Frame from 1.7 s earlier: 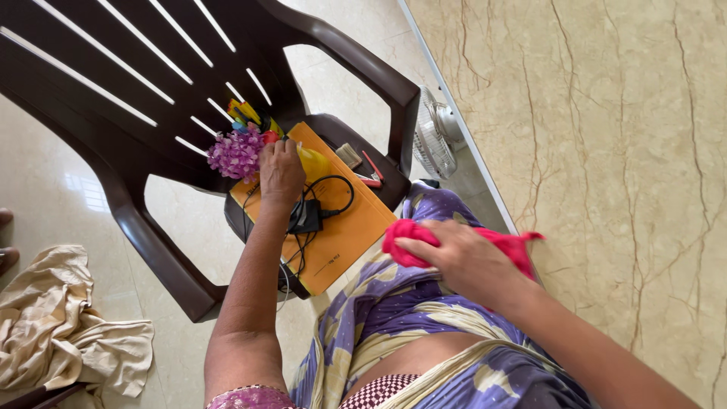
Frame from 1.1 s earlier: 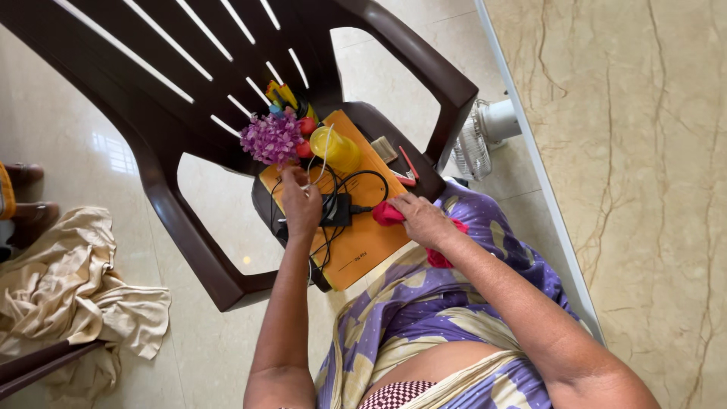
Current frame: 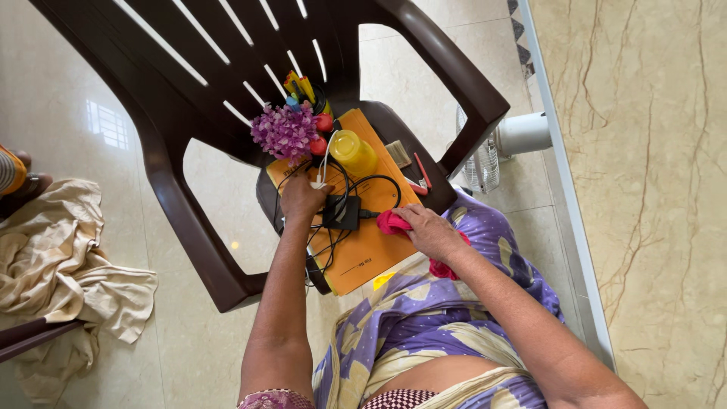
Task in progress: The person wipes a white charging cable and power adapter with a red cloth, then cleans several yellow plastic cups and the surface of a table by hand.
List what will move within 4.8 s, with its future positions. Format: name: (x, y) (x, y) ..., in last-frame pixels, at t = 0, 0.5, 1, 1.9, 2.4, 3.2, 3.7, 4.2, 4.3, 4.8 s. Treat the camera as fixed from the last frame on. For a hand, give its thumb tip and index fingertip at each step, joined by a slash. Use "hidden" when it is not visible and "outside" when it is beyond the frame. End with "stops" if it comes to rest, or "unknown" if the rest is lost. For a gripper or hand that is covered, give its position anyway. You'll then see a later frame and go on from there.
red cloth: (406, 228) (417, 223) (570, 301) outside outside outside outside outside outside outside
white power adapter with charging cable: (318, 184) (292, 183) (530, 248) outside outside outside outside outside outside outside
left hand: (329, 186)/(309, 181) (305, 184)/(300, 183) (556, 234)/(569, 206) outside outside outside outside outside outside outside
right hand: (407, 230)/(395, 210) (416, 225)/(406, 203) (574, 287)/(576, 247) outside outside outside outside outside outside outside

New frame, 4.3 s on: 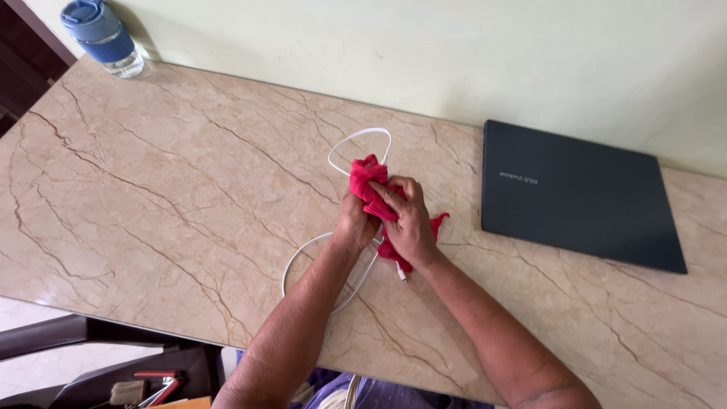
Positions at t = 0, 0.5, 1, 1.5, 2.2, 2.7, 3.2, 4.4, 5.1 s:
red cloth: (377, 195) (381, 197) (400, 199) (411, 188) (388, 206) (389, 199) (390, 191) (420, 199) (446, 193)
white power adapter with charging cable: (369, 195) (373, 195) (379, 191) (388, 187) (379, 212) (380, 205) (377, 196) (379, 179) (386, 194)
left hand: (367, 175)/(380, 163) (366, 175)/(380, 169) (361, 173)/(382, 170) (371, 169)/(389, 164) (378, 183)/(386, 174) (373, 179)/(384, 172) (368, 173)/(383, 167) (358, 161)/(382, 161) (401, 198)/(401, 184)
right hand: (371, 211)/(373, 184) (377, 208)/(372, 183) (392, 192)/(392, 171) (404, 180)/(406, 159) (385, 223)/(381, 199) (385, 215)/(382, 194) (381, 199)/(381, 173) (429, 173)/(439, 147) (437, 165)/(450, 142)

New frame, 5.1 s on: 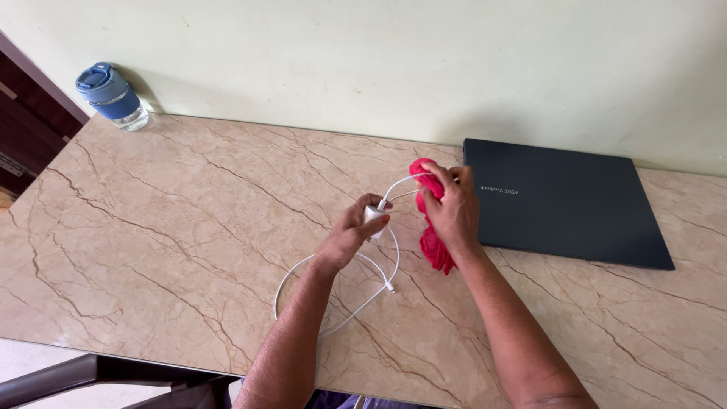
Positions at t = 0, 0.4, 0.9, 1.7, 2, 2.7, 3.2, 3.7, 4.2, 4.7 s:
red cloth: (431, 214) (412, 244) (387, 264) (403, 235) (434, 219) (390, 230) (412, 217) (415, 234) (420, 222) (427, 211)
white power adapter with charging cable: (374, 218) (376, 214) (354, 191) (367, 212) (371, 237) (357, 194) (347, 193) (302, 178) (335, 189) (378, 224)
left hand: (387, 221)/(387, 208) (374, 208)/(375, 191) (360, 194)/(345, 180) (374, 219)/(376, 203) (379, 222)/(388, 217) (350, 196)/(342, 179) (339, 190)/(329, 179) (295, 179)/(280, 173) (346, 194)/(336, 174) (374, 212)/(387, 204)
right hand: (419, 188)/(429, 166) (395, 204)/(398, 207) (353, 244)/(358, 235) (429, 228)/(416, 222) (415, 214)/(425, 202) (373, 210)/(380, 209) (405, 184)/(403, 183) (409, 231)/(399, 220) (423, 221)/(408, 208) (413, 195)/(417, 183)

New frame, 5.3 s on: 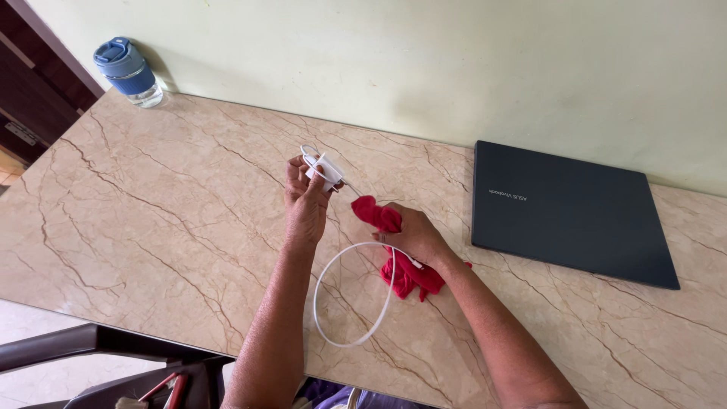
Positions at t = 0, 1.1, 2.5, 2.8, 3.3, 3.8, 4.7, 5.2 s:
red cloth: (392, 244) (427, 219) (418, 222) (411, 239) (449, 231) (462, 203) stops
white power adapter with charging cable: (326, 172) (372, 244) (388, 228) (346, 185) (328, 186) (339, 179) (384, 222) (344, 176)
left hand: (317, 169)/(310, 160) (360, 239)/(381, 221) (381, 225)/(390, 205) (338, 185)/(338, 168) (312, 180)/(318, 166) (327, 178)/(326, 164) (377, 218)/(385, 202) (344, 178)/(337, 163)
right hand: (372, 238)/(378, 225) (420, 203)/(423, 189) (412, 217)/(412, 204) (406, 213)/(397, 226) (444, 218)/(460, 206) (355, 249)/(358, 214) (403, 190)/(400, 184) (362, 228)/(361, 209)

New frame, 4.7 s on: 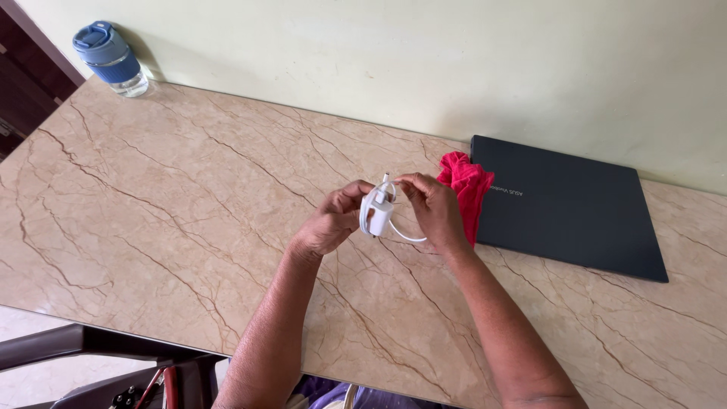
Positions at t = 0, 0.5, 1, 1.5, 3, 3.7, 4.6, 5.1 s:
red cloth: (467, 191) (467, 191) (467, 191) (467, 191) (450, 192) (343, 210) (373, 211) (384, 204)
white power adapter with charging cable: (379, 216) (338, 169) (379, 224) (362, 182) (357, 193) (348, 186) (362, 201) (366, 195)
left hand: (373, 213)/(381, 196) (338, 172)/(331, 156) (375, 224)/(386, 210) (358, 181)/(355, 165) (347, 181)/(358, 171) (343, 178)/(364, 180) (353, 177)/(360, 180) (374, 188)/(367, 185)
right hand: (399, 184)/(396, 177) (357, 223)/(356, 203) (401, 190)/(403, 184) (371, 214)/(364, 200) (423, 219)/(434, 187) (363, 223)/(344, 200) (384, 190)/(371, 186) (384, 188)/(383, 174)

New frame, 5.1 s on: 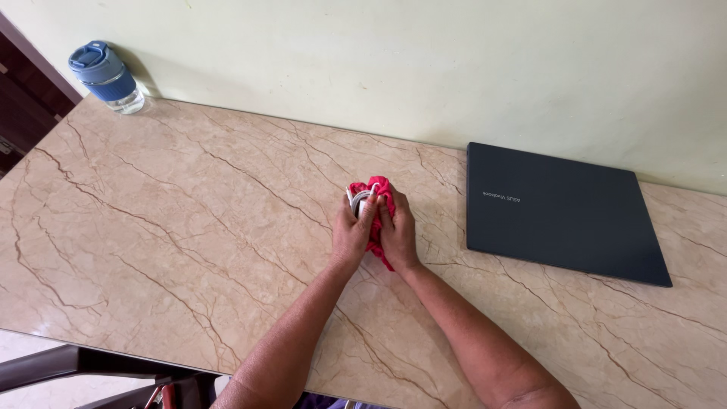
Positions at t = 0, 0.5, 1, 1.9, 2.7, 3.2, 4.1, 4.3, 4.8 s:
red cloth: (379, 216) (366, 218) (348, 247) (369, 231) (354, 231) (359, 209) (373, 223) (377, 242) (421, 229)
white power adapter with charging cable: (363, 204) (334, 197) (330, 194) (357, 200) (332, 197) (344, 197) (355, 199) (357, 205) (403, 183)
left hand: (371, 198)/(365, 195) (311, 179)/(335, 184) (309, 176)/(329, 184) (339, 188)/(355, 181) (324, 181)/(337, 186) (338, 186)/(359, 179) (350, 191)/(353, 188) (350, 195)/(350, 196) (404, 164)/(400, 175)
right hand: (381, 198)/(380, 184) (369, 210)/(364, 196) (348, 242)/(337, 227) (365, 214)/(374, 186) (351, 239)/(355, 215) (362, 228)/(362, 192) (368, 218)/(368, 201) (368, 227)/(376, 223) (404, 260)/(413, 236)

